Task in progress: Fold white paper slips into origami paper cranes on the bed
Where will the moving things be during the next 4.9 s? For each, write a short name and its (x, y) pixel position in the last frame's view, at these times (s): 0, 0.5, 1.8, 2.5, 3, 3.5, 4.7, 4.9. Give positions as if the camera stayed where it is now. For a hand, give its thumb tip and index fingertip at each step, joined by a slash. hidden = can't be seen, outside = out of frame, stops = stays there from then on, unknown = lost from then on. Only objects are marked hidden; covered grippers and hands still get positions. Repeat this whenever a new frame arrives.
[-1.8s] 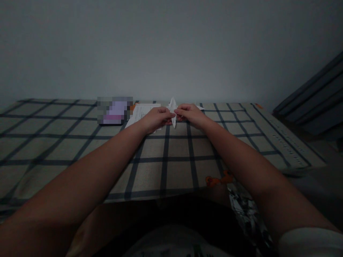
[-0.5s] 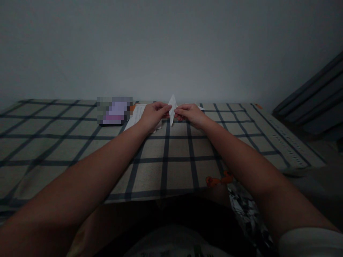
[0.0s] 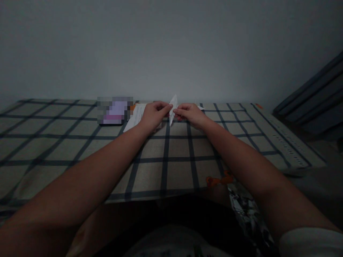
white folded paper crane: (173, 109) (177, 106) (179, 105) (180, 103) (181, 102) (181, 102) (175, 103) (175, 101)
left hand: (174, 106)/(171, 110) (177, 111)/(177, 113) (179, 113)/(178, 117) (178, 111)/(178, 114) (178, 113)/(179, 115) (178, 112)/(178, 115) (176, 112)/(175, 109) (176, 113)/(175, 110)
right hand: (173, 111)/(176, 115) (177, 106)/(181, 110) (177, 106)/(181, 111) (178, 104)/(182, 109) (179, 103)/(183, 109) (179, 104)/(182, 109) (174, 113)/(175, 112) (174, 113)/(175, 113)

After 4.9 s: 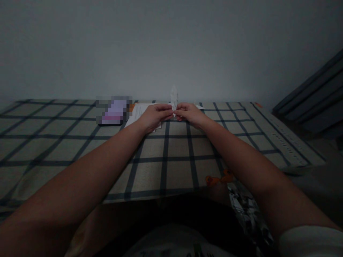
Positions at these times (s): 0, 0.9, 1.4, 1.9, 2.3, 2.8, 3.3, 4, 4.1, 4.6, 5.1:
white folded paper crane: (174, 101) (175, 101) (173, 98) (173, 99) (173, 103) (172, 106) stops
right hand: (173, 112)/(175, 112) (172, 114)/(174, 111) (172, 112)/(173, 114) (172, 113)/(174, 114) (172, 115)/(175, 116) (174, 105)/(175, 109) stops

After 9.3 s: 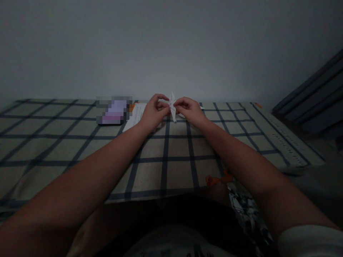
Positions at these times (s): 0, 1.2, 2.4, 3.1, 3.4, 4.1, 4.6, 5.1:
left hand: (172, 110)/(170, 102) (174, 109)/(171, 106) (175, 110)/(167, 100) (175, 108)/(174, 108) (175, 110)/(175, 111) (172, 108)/(173, 109) (173, 107)/(173, 108) (172, 106)/(173, 106)

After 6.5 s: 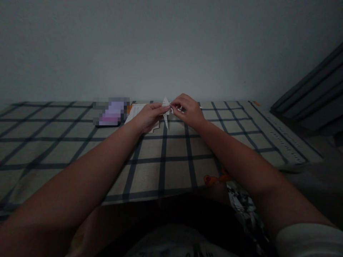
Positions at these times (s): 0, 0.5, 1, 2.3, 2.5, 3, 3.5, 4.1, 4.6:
white folded paper crane: (167, 111) (166, 112) (167, 112) (167, 110) (167, 109) (168, 105) (170, 104) stops
left hand: (169, 108)/(170, 109) (170, 110)/(172, 111) (170, 110)/(172, 112) (169, 107)/(170, 108) (170, 107)/(171, 106) (170, 106)/(170, 106) (168, 104)/(173, 103) (171, 107)/(173, 104) (170, 106)/(168, 100)

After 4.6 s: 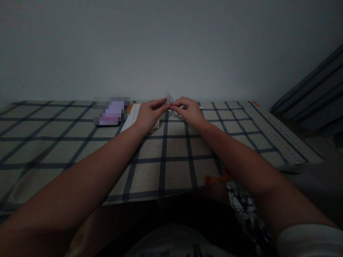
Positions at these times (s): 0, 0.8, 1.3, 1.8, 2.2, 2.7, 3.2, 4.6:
left hand: (170, 106)/(168, 100) (169, 105)/(168, 101) (169, 106)/(168, 102) (169, 106)/(167, 99) (167, 106)/(167, 103) (167, 108)/(169, 103) (168, 109)/(168, 107) (171, 107)/(160, 102)

